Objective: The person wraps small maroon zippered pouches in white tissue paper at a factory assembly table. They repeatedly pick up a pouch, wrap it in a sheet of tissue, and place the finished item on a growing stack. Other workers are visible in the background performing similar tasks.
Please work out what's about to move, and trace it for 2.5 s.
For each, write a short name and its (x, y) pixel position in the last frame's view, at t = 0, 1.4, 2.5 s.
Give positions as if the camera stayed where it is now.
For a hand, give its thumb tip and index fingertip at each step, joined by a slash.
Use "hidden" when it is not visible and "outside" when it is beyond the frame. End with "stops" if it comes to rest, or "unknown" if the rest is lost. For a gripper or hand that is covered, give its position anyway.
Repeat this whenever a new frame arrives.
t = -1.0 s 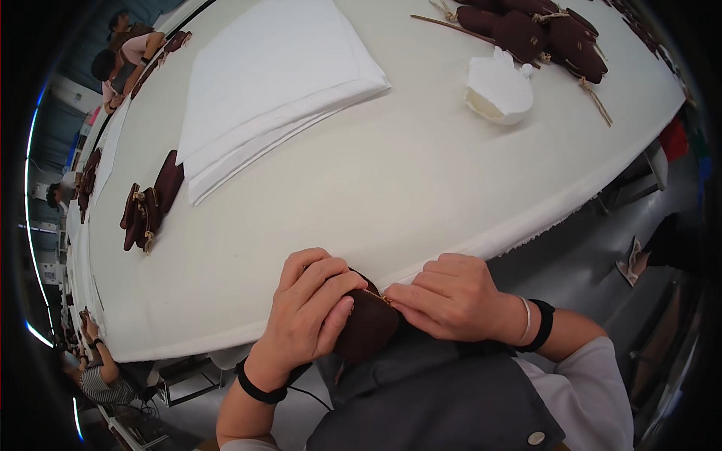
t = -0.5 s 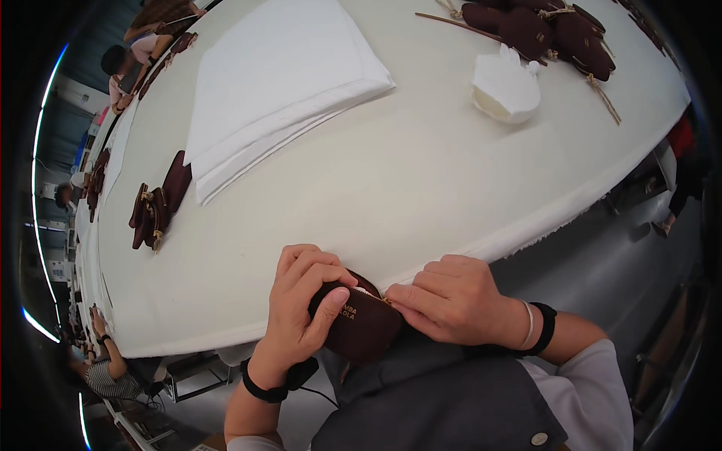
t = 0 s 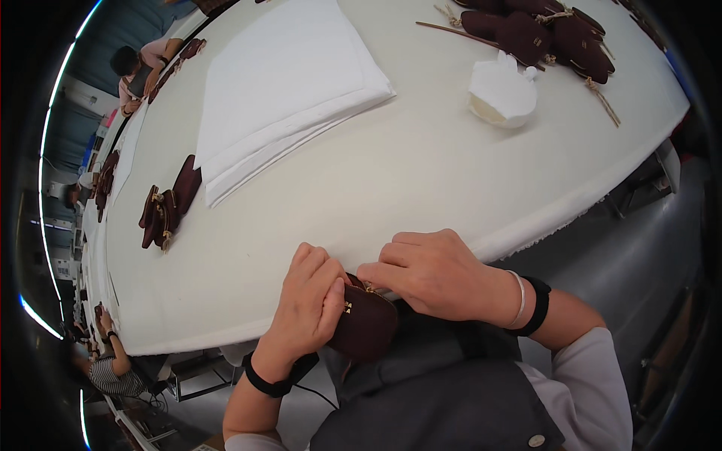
maroon zippered pouch: (361, 319) (355, 377) (354, 380)
left hand: (340, 283)/(339, 286) (396, 392)/(382, 382) (379, 404)/(347, 363)
right hand: (385, 280)/(372, 274) (391, 370)/(376, 376) (401, 377)/(392, 371)

